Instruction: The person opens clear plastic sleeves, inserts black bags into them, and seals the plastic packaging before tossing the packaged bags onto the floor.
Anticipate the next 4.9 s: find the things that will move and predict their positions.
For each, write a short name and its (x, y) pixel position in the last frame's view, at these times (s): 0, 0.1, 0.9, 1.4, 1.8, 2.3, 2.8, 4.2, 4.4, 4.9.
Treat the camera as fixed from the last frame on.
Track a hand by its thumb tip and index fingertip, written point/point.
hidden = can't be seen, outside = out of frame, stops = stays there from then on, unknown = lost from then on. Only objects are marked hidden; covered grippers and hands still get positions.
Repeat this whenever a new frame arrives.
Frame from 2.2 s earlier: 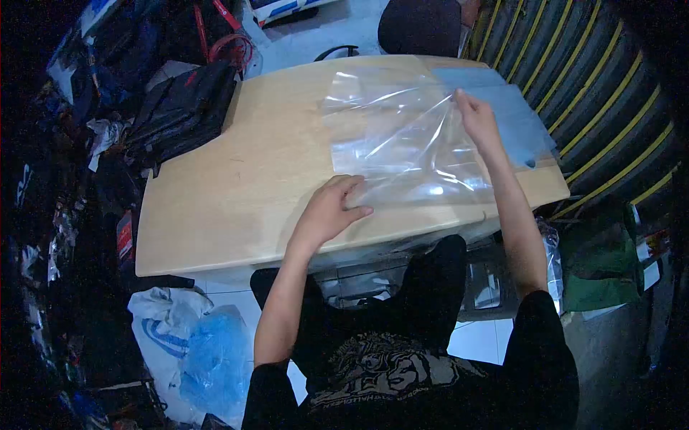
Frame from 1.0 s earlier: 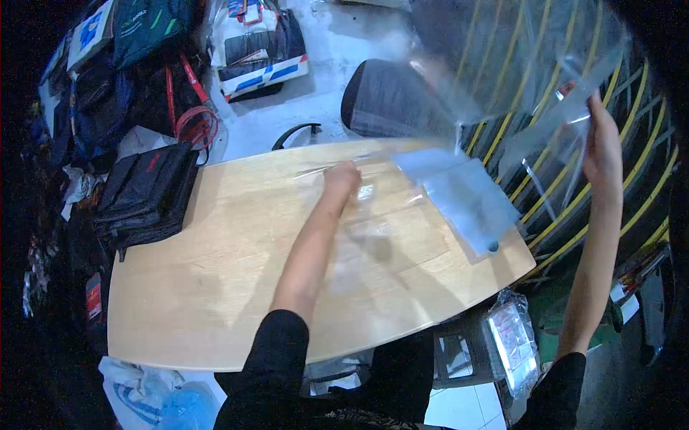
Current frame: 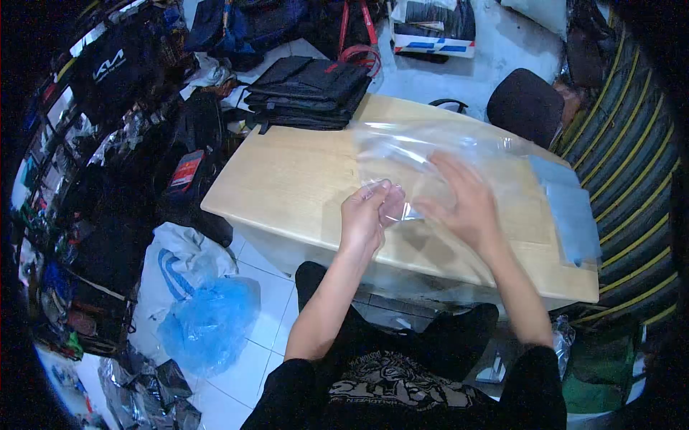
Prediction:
clear plastic sleeve: (431, 177) (429, 190) (423, 201) (395, 155) (368, 155) (381, 171) (433, 199) (437, 205) (432, 209) (464, 201)
left hand: (385, 184)/(389, 185) (387, 186)/(389, 190) (414, 230)/(410, 225) (457, 136)/(455, 152) (429, 82)/(430, 98) (376, 72)/(403, 67) (432, 122)/(448, 118) (400, 133)/(390, 117) (404, 114)/(409, 103) (464, 162)/(456, 152)
right hand: (427, 194)/(436, 161) (411, 227)/(414, 202) (421, 182)/(417, 180) (408, 244)/(402, 231) (410, 292)/(400, 278) (458, 302)/(465, 290) (487, 241)/(479, 218) (491, 133)/(511, 136) (461, 133)/(479, 126) (467, 164)/(498, 153)

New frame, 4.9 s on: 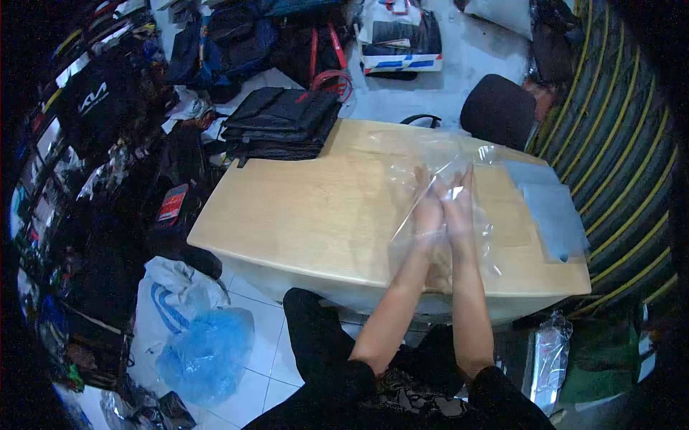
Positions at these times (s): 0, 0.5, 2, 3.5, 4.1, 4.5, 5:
clear plastic sleeve: (441, 215) (440, 202) (429, 197) (429, 197) (445, 186) (437, 178) (431, 180)
black bag with red logo: (283, 113) (283, 113) (231, 274) (453, 120) (450, 330) (470, 296) (477, 314)
left hand: (434, 179)/(426, 170) (411, 281)/(418, 258) (181, 307)/(175, 290) (336, 240)/(321, 196) (418, 222)/(421, 211) (412, 227)/(423, 212) (440, 229)/(446, 212)
right hand: (435, 182)/(466, 166) (409, 349)/(390, 334) (222, 236)/(223, 223) outside (468, 354)/(459, 295) (481, 296)/(475, 255) (456, 284)/(468, 244)

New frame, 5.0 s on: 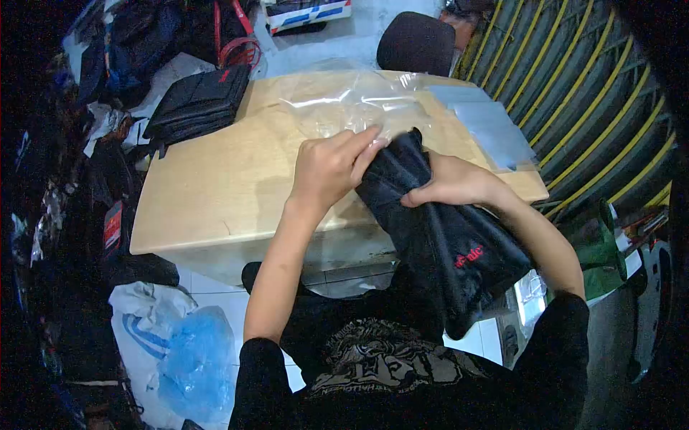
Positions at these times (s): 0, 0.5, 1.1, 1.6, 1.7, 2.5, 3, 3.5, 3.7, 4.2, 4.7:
clear plastic sleeve: (355, 113) (334, 131) (342, 142) (347, 169) (347, 172) (340, 183) (343, 182) (335, 171) (333, 182) (343, 189) (344, 195)
black bag with red logo: (441, 231) (357, 211) (360, 214) (355, 166) (355, 165) (334, 143) (331, 141) (297, 150) (305, 151) (334, 150) (333, 159)
left hand: (375, 145)/(377, 126) (331, 193)/(332, 182) (342, 211)/(345, 199) (352, 248)/(373, 226) (362, 260)/(383, 233) (304, 255)/(297, 249) (300, 282)/(297, 267) (288, 275)/(271, 254) (298, 289)/(284, 271) (305, 92)/(292, 83) (304, 104)/(291, 102)
right hand: (408, 200)/(409, 160) (389, 180)/(375, 179) (381, 280)/(369, 275) (402, 186)/(377, 190) (397, 182)/(367, 188) (331, 189)/(331, 175) (324, 174)/(319, 171) (294, 186)/(295, 173) (344, 278)/(326, 264) (324, 92)/(329, 78) (325, 104)/(334, 93)

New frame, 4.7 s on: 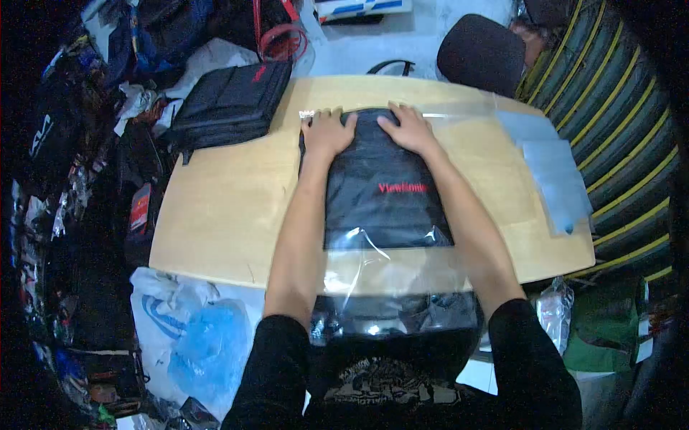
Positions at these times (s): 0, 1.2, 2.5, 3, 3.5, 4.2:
clear plastic sleeve: (388, 215) (351, 286) hidden hidden hidden hidden
black bag with red logo: (382, 183) (353, 270) hidden hidden hidden hidden
left hand: (354, 116)/(338, 109) (282, 334)/(288, 320) unknown
right hand: (380, 118)/(393, 103) (431, 291)/(420, 276) (228, 372)/(229, 372) (248, 373)/(243, 371) (266, 360)/(263, 355) (467, 252)/(475, 228)

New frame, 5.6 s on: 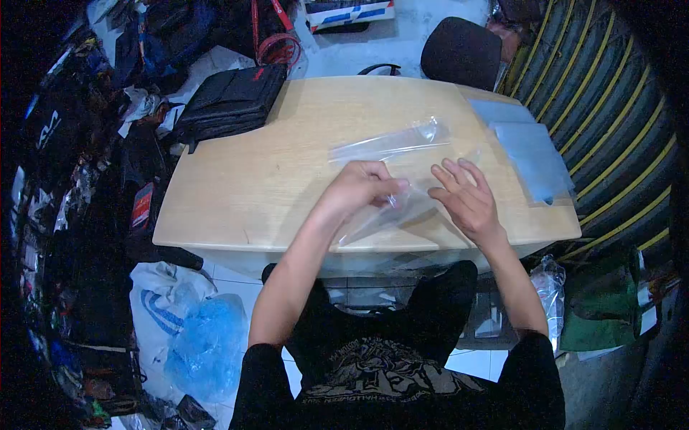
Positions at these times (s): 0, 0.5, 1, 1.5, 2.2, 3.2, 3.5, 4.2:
clear plastic sleeve: (401, 181) (429, 180) (463, 166) (448, 188) (462, 185) (411, 185) (403, 185) (382, 200)
left hand: (403, 183)/(391, 189) (448, 151)/(438, 142) (500, 292)/(507, 284) (483, 296)/(507, 287) (394, 294)/(423, 273) (406, 185)/(389, 158) (361, 99)/(352, 92) (307, 108)/(315, 95)
right hand: (443, 202)/(437, 194) (483, 250)/(485, 238) (455, 118)/(443, 122) (469, 132)/(446, 133) (517, 100)/(483, 80) (476, 82)/(423, 78) (478, 97)/(429, 89) (381, 119)/(370, 112)

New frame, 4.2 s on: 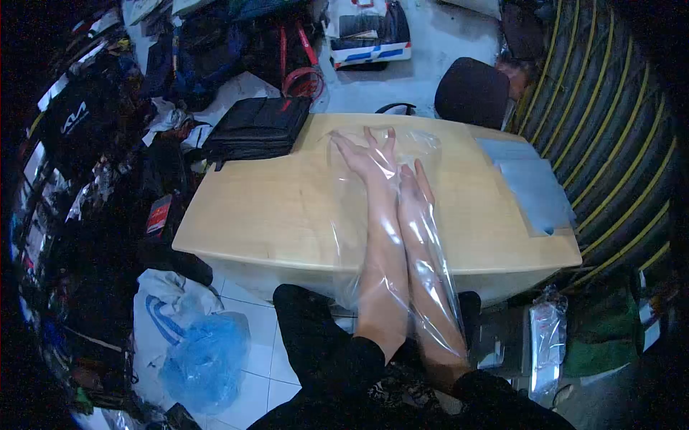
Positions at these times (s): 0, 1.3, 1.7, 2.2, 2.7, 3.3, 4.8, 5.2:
clear plastic sleeve: (393, 231) (413, 201) stops
black bag with red logo: (258, 123) (258, 123) (258, 123) (260, 124) (248, 244) (206, 255) (461, 345) (447, 321)
left hand: (334, 141)/(340, 131) (407, 232)/(412, 215) (290, 247)/(303, 229) (236, 181)/(242, 183) (203, 252)/(196, 245) (164, 291)/(159, 287) (422, 245)/(426, 232) (433, 230)/(454, 215)
right hand: (397, 155)/(388, 149) (406, 291)/(397, 273) (279, 144)/(274, 116) (281, 146)/(271, 125) (245, 209)/(253, 185) (213, 239)/(207, 213) (511, 380)/(501, 321) (476, 350)/(456, 308)

